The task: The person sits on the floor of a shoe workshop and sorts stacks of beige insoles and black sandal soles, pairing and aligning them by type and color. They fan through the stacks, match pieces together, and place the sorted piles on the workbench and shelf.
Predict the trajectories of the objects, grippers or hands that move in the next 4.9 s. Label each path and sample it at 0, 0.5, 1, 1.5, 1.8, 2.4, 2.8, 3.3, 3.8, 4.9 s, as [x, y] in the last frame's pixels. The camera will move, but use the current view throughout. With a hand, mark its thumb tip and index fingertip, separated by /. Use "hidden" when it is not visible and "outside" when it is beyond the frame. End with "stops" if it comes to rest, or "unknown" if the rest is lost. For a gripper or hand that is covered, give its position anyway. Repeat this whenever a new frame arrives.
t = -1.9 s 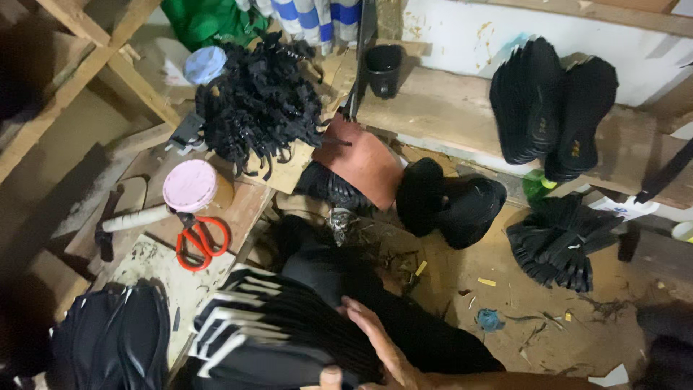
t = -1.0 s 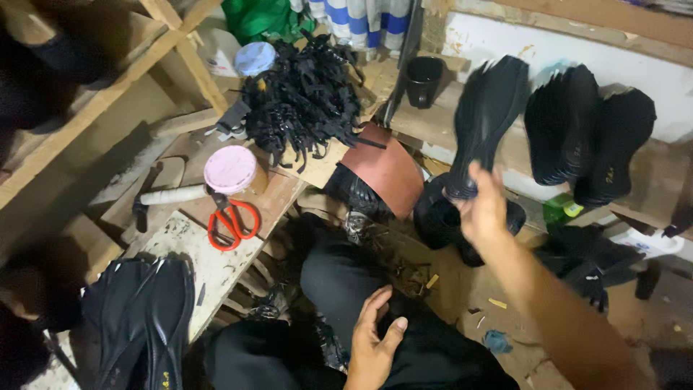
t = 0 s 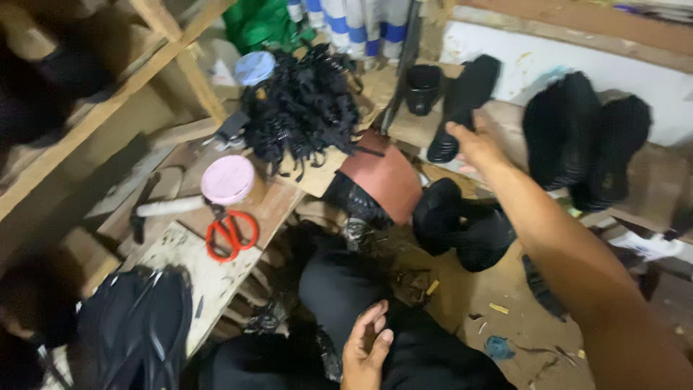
stack of black insoles: [466, 106] [453, 127] [453, 127] [453, 127] [453, 127] [453, 127] [453, 127] [453, 127] hidden hidden
left hand: [388, 330]/[380, 307] [380, 336]/[372, 313] [361, 375]/[358, 352] [354, 376]/[347, 347] [301, 293]/[290, 283] [303, 298]/[290, 289] [327, 303]/[313, 290] [368, 293]/[359, 270] outside outside
right hand: [448, 125]/[476, 110] [454, 139]/[480, 120] outside outside outside outside [568, 250]/[576, 233] [471, 293]/[461, 273] [371, 298]/[366, 285] [280, 303]/[276, 291]

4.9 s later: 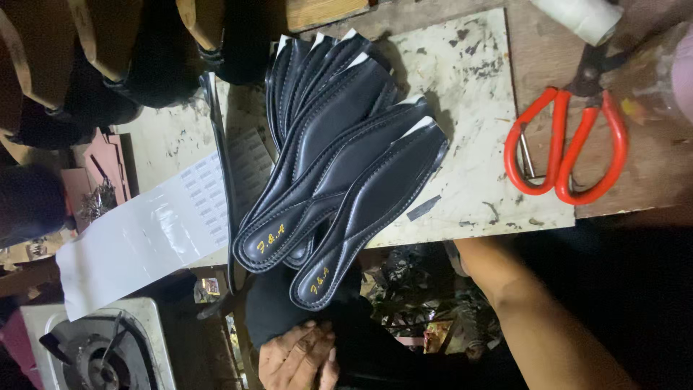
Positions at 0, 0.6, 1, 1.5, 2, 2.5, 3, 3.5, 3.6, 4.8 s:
black stitched insoles with gold logo: [370, 208] [370, 208] [370, 208] [370, 208] [370, 208] [393, 184] [467, 210] [456, 217] [461, 204] [479, 135]
black stitched insoles with gold logo: [328, 186] [328, 186] [328, 186] [328, 186] [328, 186] [328, 186] [371, 148] [404, 183] [421, 177] [445, 130]
black stitched insoles with gold logo: [223, 184] [223, 184] [223, 184] [223, 184] [223, 184] [223, 184] [223, 184] [223, 184] [223, 184] [252, 142]
left hand: [330, 347]/[326, 333] [312, 340]/[310, 332] [327, 349]/[322, 340] [335, 326]/[334, 320] [351, 324]/[343, 308] [315, 199]/[275, 144] [311, 183]/[301, 133] [340, 236]/[333, 210] [370, 255]/[376, 232] [266, 232]/[270, 216]
right hand: [409, 177]/[415, 159] [426, 182]/[432, 166] [462, 167]/[471, 151] [477, 171]/[485, 156] [396, 240]/[393, 222] [367, 233]/[361, 234] [414, 254]/[407, 257] [393, 272]/[388, 276] [400, 275]/[393, 279] [489, 209]/[527, 151]

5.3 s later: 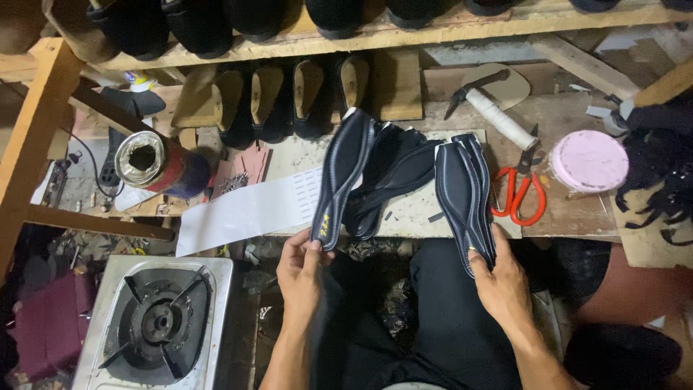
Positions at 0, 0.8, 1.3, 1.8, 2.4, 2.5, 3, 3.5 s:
black stitched insoles with gold logo: [342, 177] [483, 215] [486, 187] [469, 196] [503, 217] [498, 216] [490, 239] [429, 220]
fanned bunch of black insoles: [392, 173] [392, 173] [391, 171] [380, 186] [361, 198] [364, 201] [355, 225] [387, 210]
left hand: [315, 243]/[312, 232] [416, 266]/[415, 248] [388, 208]/[360, 180] [378, 211]/[353, 201] [378, 228]/[366, 203] [379, 230]/[368, 206] [383, 224]/[383, 213] [403, 245]/[381, 213]
right hand: [473, 252]/[497, 224] [470, 264]/[490, 241] [480, 247]/[505, 210] [468, 247]/[493, 212] [503, 249]/[467, 227] [499, 251]/[468, 228] [466, 219]/[467, 198] [407, 266]/[407, 244]

